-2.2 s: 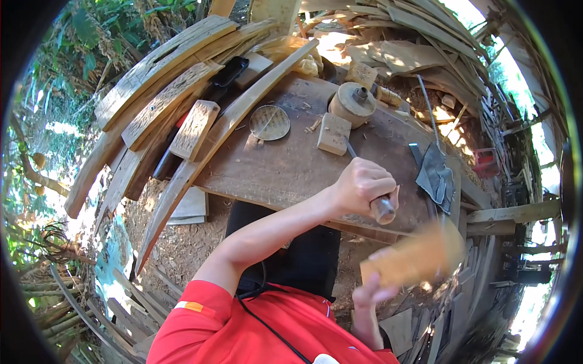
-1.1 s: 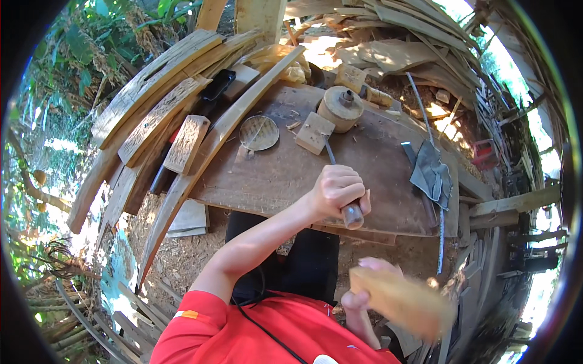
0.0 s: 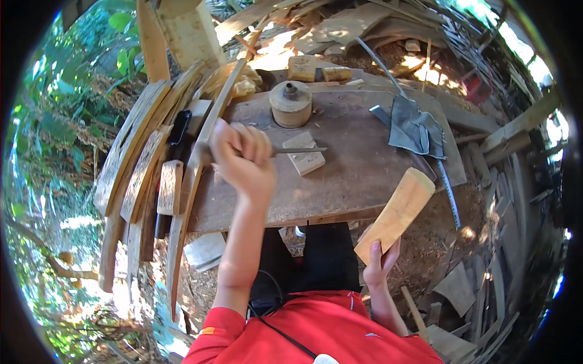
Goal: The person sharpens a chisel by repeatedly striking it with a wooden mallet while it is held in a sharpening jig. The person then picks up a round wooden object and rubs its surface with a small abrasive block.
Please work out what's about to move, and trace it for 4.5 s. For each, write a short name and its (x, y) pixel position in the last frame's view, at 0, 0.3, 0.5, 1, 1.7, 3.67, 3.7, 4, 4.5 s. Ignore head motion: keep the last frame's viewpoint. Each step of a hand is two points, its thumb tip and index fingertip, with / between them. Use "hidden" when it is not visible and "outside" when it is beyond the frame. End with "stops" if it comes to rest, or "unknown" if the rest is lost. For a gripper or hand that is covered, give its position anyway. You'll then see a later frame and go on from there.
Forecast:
chisel with wooden handle: (260, 152) (249, 162) (249, 169) (260, 161) (257, 167) (328, 129) (329, 130) (327, 138) (323, 150)
long wooden mallet block: (396, 215) (390, 216) (390, 214) (389, 211) (390, 214) (451, 193) (394, 163) (381, 166) (421, 227)
small carved wooden block: (304, 154) (304, 154) (303, 151) (308, 130) (298, 133) (282, 141) stops
left hand: (231, 125)/(248, 145) (286, 164)/(288, 144) (289, 168)/(285, 153) (311, 143)/(290, 139) (287, 153)/(286, 133) (349, 122)/(342, 122) (349, 122)/(343, 122) (356, 136)/(348, 132) (354, 154)/(345, 152)
right hand: (374, 242)/(386, 223) (371, 241)/(381, 225) (371, 238)/(383, 221) (374, 237)/(386, 220) (375, 239)/(386, 222) (394, 228)/(409, 193) (390, 219)/(403, 190) (382, 231)/(400, 192) (374, 239)/(386, 213)

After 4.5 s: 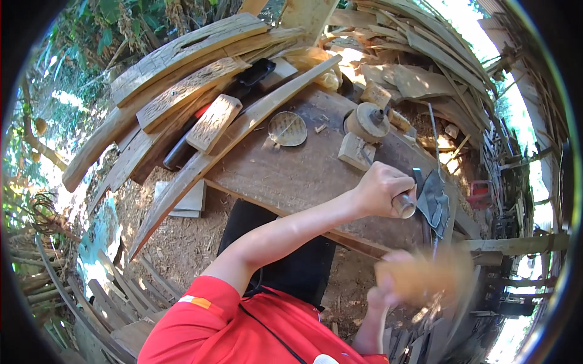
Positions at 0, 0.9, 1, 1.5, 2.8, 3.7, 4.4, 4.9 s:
chisel with wooden handle: (384, 182) (367, 188) (368, 190) (368, 194) (380, 193) (372, 183) (316, 140) (322, 128)
long wooden mallet block: (424, 278) (390, 251) (405, 303) (389, 257) (414, 318) (402, 268) (417, 207) (413, 203)
small carved wooden block: (356, 152) (356, 152) (356, 152) (356, 152) (356, 152) (356, 152) (349, 151) (345, 147)
left hand: (405, 199)/(402, 194) (386, 199)/(373, 202) (385, 200)/(373, 203) (385, 206)/(371, 211) (397, 207)/(391, 200) (391, 183)/(378, 189) (354, 141)/(341, 129) (342, 131)/(332, 123)
right hand: (388, 272)/(399, 256) (360, 276)/(379, 260) (367, 289)/(399, 268) (361, 275)/(379, 260) (371, 289)/(392, 268) (366, 280)/(391, 258) (401, 217)/(400, 209) (402, 216)/(401, 207)

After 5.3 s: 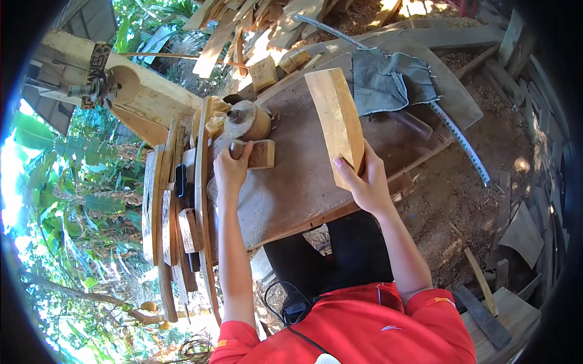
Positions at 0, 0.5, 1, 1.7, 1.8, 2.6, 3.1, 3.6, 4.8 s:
chisel with wooden handle: (233, 167) (237, 167) (236, 172) (236, 182) (236, 180) (288, 215) (289, 199) (277, 198) (273, 164)
long wooden mallet block: (337, 126) (340, 126) (336, 127) (335, 128) (337, 128) (345, 127) (353, 124) (355, 121) (347, 165)
left hand: (253, 142)/(238, 150) (254, 143)/(243, 151) (251, 148)/(243, 154) (258, 167)/(250, 160) (259, 168)/(250, 158) (322, 212)/(299, 223) (327, 206)/(310, 218) (304, 189)/(297, 205) (287, 152)/(275, 157)
right hand: (338, 158)/(343, 142) (338, 159)/(343, 145) (336, 160)/(341, 147) (335, 161)/(341, 150) (336, 162)/(342, 150) (343, 160)/(347, 148) (349, 158)/(353, 143) (352, 156)/(356, 141) (359, 254)/(376, 188)

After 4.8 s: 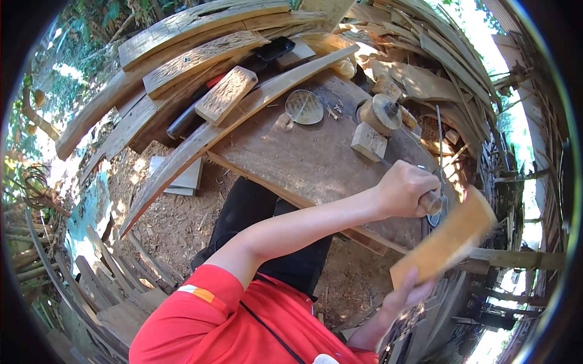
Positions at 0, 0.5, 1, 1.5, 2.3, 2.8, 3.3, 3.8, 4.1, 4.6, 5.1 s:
chisel with wooden handle: (412, 188) (399, 194) (392, 192) (388, 198) (386, 192) (383, 189) (379, 190) (382, 184) (385, 175) (333, 145) (338, 130)
long wooden mallet block: (445, 241) (421, 252) (407, 254) (402, 285) (422, 300) (402, 274) (401, 274) (392, 251) (411, 257) (422, 214) (421, 214)
left hand: (431, 201)/(428, 196) (418, 219)/(417, 211) (410, 222)/(408, 215) (406, 225)/(403, 219) (408, 210)/(399, 211) (404, 213)/(397, 209) (399, 216)/(387, 216) (400, 202)/(388, 201) (403, 178)/(395, 177) (355, 156)/(365, 150) (362, 134)/(361, 129)
right hand: (413, 282)/(431, 256) (392, 286)/(417, 271) (372, 280)/(388, 266) (365, 286)/(381, 274) (387, 299)/(418, 281) (358, 287)/(371, 273) (363, 290)/(379, 275) (361, 274)/(389, 266) (388, 267)/(401, 256) (410, 220)/(406, 212) (409, 221)/(404, 212)

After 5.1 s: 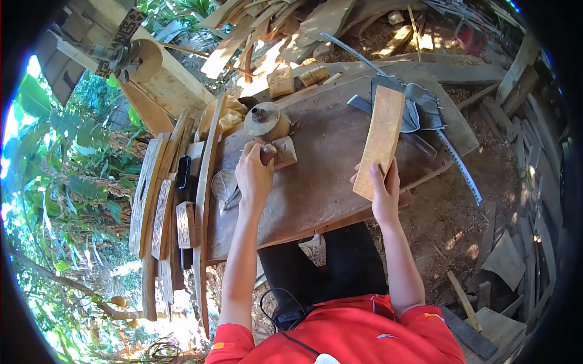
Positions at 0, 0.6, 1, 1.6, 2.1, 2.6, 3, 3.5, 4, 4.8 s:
chisel with wooden handle: (249, 175) (236, 187) (236, 201) stops
long wooden mallet block: (380, 143) (366, 143) (361, 143) (330, 145) (340, 139) stops
small carved wooden block: (281, 153) (277, 154) (277, 154) (274, 156) (264, 166) (264, 166) (281, 198) (277, 201) (271, 194) (278, 192)
round sandpaper disc: (224, 185) (224, 185) (224, 185) (224, 185) (225, 173) (331, 179) (307, 197) (297, 173) (293, 170) (288, 186)
left hand: (270, 153)/(265, 150) (254, 168)/(237, 158) (229, 177)/(216, 167) (280, 172)/(256, 148) (232, 188)/(226, 181) (306, 160)/(259, 138) (306, 204)/(261, 161) (308, 206)/(248, 168) (303, 201)/(243, 169) (303, 203)/(242, 169)
right hand: (376, 163)/(372, 155) (363, 164)/(363, 157) (359, 161)/(362, 154) (345, 153)/(356, 139) (356, 160)/(381, 133) (340, 190)/(342, 183) (320, 207)/(306, 192) (300, 197)/(290, 183) (291, 186)/(286, 174) (290, 197)/(284, 188)

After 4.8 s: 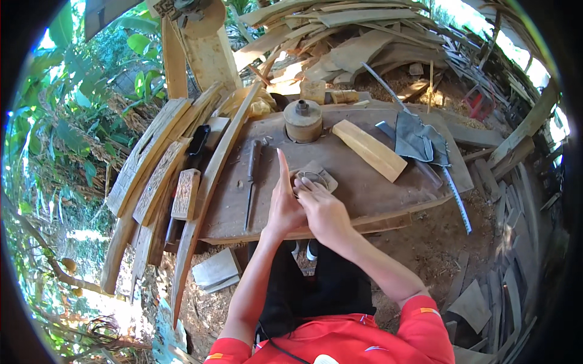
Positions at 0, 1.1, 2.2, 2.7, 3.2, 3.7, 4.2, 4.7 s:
round sandpaper disc: (312, 181) (319, 172) (335, 168) (331, 169) (330, 168) (329, 168) (327, 169) (324, 171)
left hand: (322, 201)/(273, 151) (319, 198)/(274, 151) (321, 199)/(282, 152) (318, 193)/(313, 174) (309, 174)/(307, 169) (312, 170)/(307, 168) (310, 167)/(304, 164) (296, 153)/(292, 148)
right hand: (313, 191)/(308, 182) (312, 194)/(308, 182) (328, 173)/(324, 166) (340, 171)/(334, 168) (338, 172)/(333, 168) (338, 172)/(331, 165) (335, 173)/(329, 168) (326, 176)/(327, 173)

